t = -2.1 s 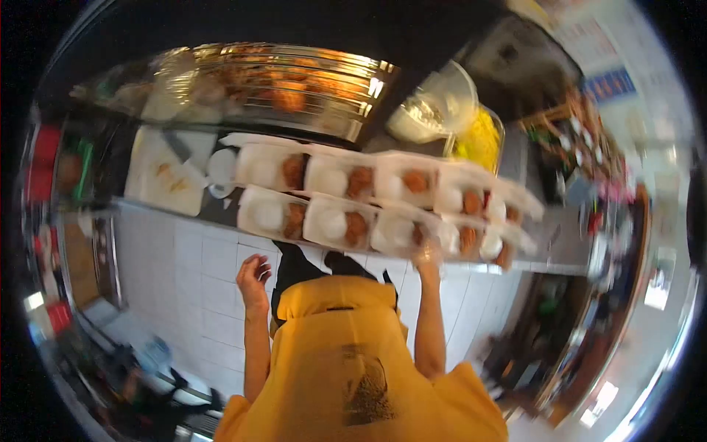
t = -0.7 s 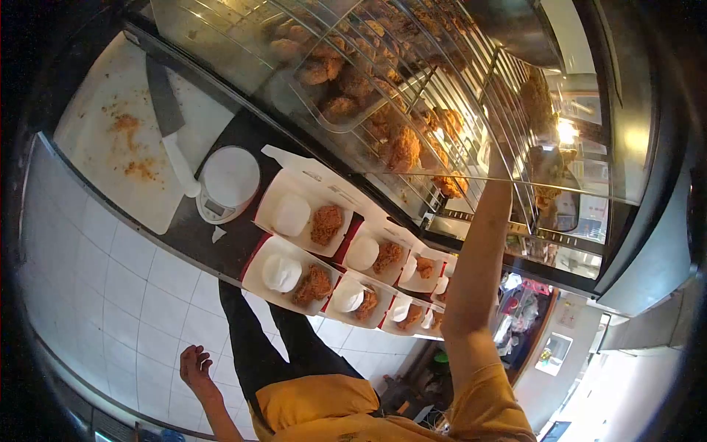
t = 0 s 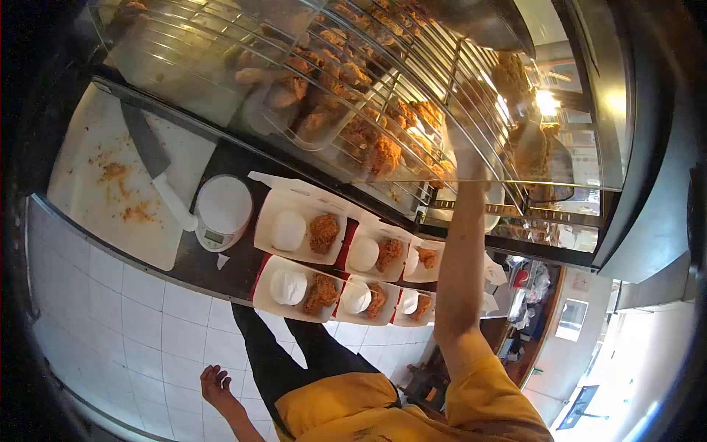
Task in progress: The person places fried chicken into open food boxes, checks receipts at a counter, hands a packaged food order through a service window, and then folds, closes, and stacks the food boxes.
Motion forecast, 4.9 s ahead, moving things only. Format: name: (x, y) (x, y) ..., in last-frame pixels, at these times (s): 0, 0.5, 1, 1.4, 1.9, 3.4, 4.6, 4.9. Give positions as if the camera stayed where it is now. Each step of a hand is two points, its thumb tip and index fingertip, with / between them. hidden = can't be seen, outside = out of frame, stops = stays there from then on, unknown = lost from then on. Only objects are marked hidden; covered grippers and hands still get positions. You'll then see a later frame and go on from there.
fried chicken piece: hidden hidden hidden hidden (404, 156) (371, 293) (425, 307) (425, 307)
sliding glass door of food warmer: (177, 66) (177, 66) (177, 66) (177, 66) (177, 66) (271, 63) (392, 138) (397, 151)
left hand: (209, 372)/(211, 367) (212, 378)/(213, 374) (214, 381)/(214, 373) (206, 388)/(202, 376) (216, 380)/(213, 369) (472, 234)/(411, 128) (493, 297)/(503, 248) (460, 389)/(468, 367)
right hand: (442, 103)/(467, 94) (424, 107)/(448, 96) (413, 75)/(435, 69) (405, 86)/(424, 77) (468, 170)/(469, 165) (403, 330)/(405, 317) (452, 354)/(453, 341) (520, 337)/(505, 309)

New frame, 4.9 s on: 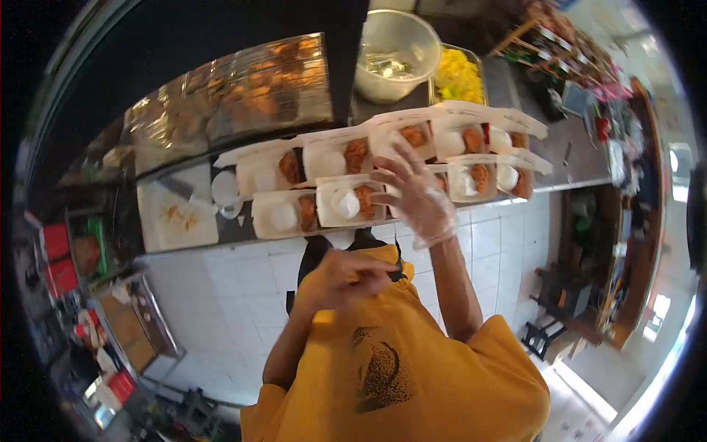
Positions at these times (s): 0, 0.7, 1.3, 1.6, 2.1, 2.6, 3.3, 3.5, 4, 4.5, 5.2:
red and white takeaway box: (514, 179) (514, 179) (514, 179) (514, 179) (514, 179) (523, 181) (547, 175) (543, 176) (534, 179) (537, 179) (548, 178)
left hand: (373, 265)/(378, 236) (192, 252)/(191, 236) (140, 218)/(142, 214) (168, 207)/(172, 203) (430, 214)/(428, 209) (506, 195)/(497, 190) (532, 167)/(531, 159) (526, 177)/(525, 174) (517, 183)/(515, 176) (525, 175)/(516, 176) (541, 193)/(538, 166)
right hand: (415, 178)/(391, 150) (195, 237)/(195, 219) (180, 257)/(179, 247) (348, 223)/(355, 212) (528, 209)/(530, 209) (539, 186)/(539, 184) (561, 167)/(560, 157) (557, 177)/(557, 170) (548, 185)/(547, 177) (548, 175)/(546, 179) (551, 192)/(547, 166)

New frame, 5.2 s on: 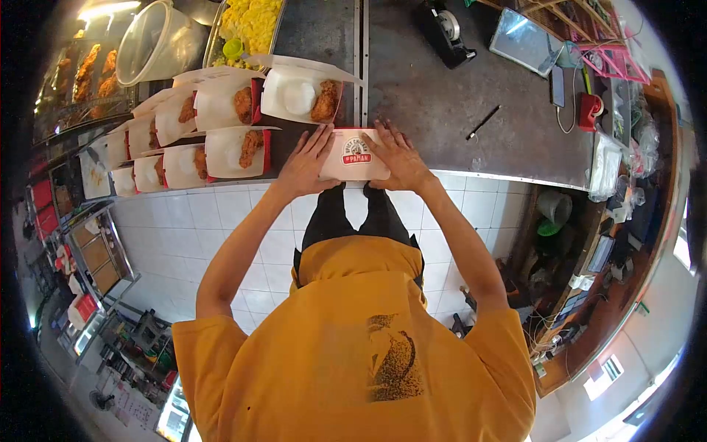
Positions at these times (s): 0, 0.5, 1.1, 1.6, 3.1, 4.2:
red and white takeaway box: (355, 155) (356, 155) (356, 155) (398, 133) (439, 117) (439, 117)
red and white takeaway box: (303, 95) (303, 95) (303, 95) (303, 95) (360, 154) (360, 152)
left hand: (337, 178)/(334, 134) (336, 176)/(341, 147) (337, 179)/(339, 155) (336, 175)/(329, 149) (311, 163)/(310, 155) (321, 153)/(324, 155)
right hand: (372, 179)/(366, 134) (377, 180)/(368, 152) (393, 181)/(388, 169) (408, 153)/(407, 132) (409, 159)/(408, 145) (398, 150)/(397, 155)

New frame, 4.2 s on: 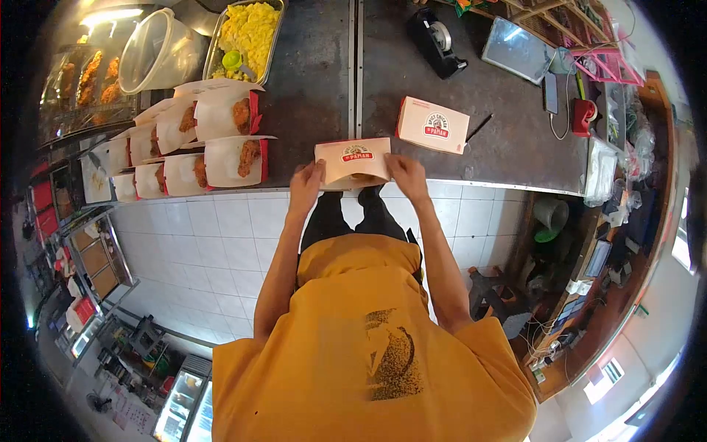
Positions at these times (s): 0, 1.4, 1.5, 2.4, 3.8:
red and white takeaway box: (353, 162) (346, 164) (347, 163) (347, 160) (441, 126)
red and white takeaway box: (235, 161) (235, 161) (235, 161) (235, 161) (255, 163)
left hand: (316, 163)/(320, 166) (325, 186)/(331, 142) (327, 183)/(333, 144) (328, 186)/(328, 159) (229, 182)/(226, 179)
right hand: (391, 160)/(390, 165) (370, 187)/(356, 149) (370, 187)/(355, 152) (386, 187)/(379, 173) (291, 161)/(294, 148)

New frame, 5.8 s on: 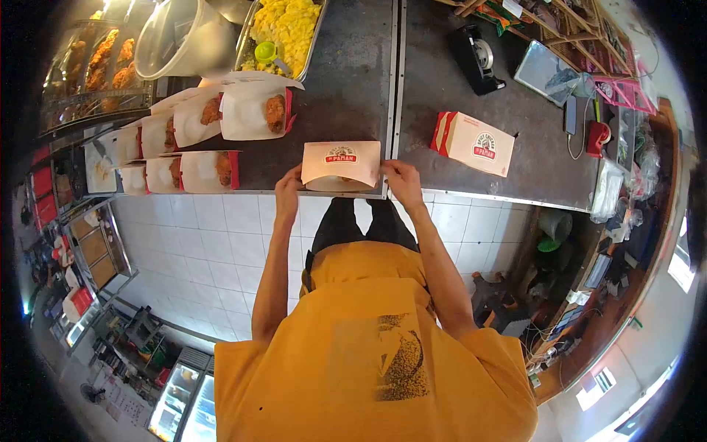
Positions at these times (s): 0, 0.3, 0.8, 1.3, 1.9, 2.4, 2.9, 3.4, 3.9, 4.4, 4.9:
red and white takeaway box: (341, 165) (344, 168) (341, 166) (343, 166) (347, 170) (350, 166) (349, 165) (349, 164) (474, 137) (488, 141) (488, 141)
red and white takeaway box: (256, 112) (256, 112) (256, 112) (256, 112) (256, 112) (256, 112) (256, 112) (256, 112) (256, 112) (256, 112) (309, 146)
left hand: (300, 171)/(303, 164) (311, 166)/(312, 166) (326, 178)/(321, 145) (322, 189)/(327, 150) (348, 191)/(318, 161) (350, 189)/(320, 165) (326, 188)/(318, 174) (327, 192)/(323, 174) (299, 225)/(290, 210) (262, 212)/(261, 203) (274, 163)/(272, 151)
right hand: (381, 169)/(382, 163) (373, 166)/(379, 167) (360, 176)/(354, 145) (363, 190)/(350, 159) (370, 190)/(366, 178) (379, 181)/(387, 167) (385, 182)/(390, 174) (361, 182)/(356, 161) (471, 165)/(479, 151) (305, 139)/(323, 126) (342, 162)/(349, 157)

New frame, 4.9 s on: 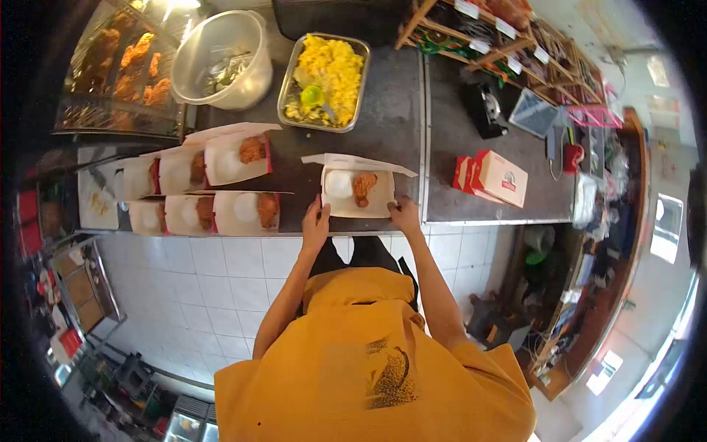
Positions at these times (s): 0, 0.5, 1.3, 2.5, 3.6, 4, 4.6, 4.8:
red and white takeaway box: (358, 190) (370, 199) stops
left hand: (325, 205)/(319, 194) (340, 206)/(334, 197) (340, 200)/(320, 183) (337, 201)/(340, 193) (332, 198)/(334, 186) (340, 202)/(336, 190) (343, 198)/(338, 187) (353, 207)/(354, 178)
right hand: (388, 204)/(390, 199) (402, 218)/(402, 211) (421, 199)/(429, 190) (406, 202)/(404, 198) (414, 212)/(416, 196) (406, 211)/(410, 197) (396, 204)/(402, 203) (385, 213)/(391, 184)

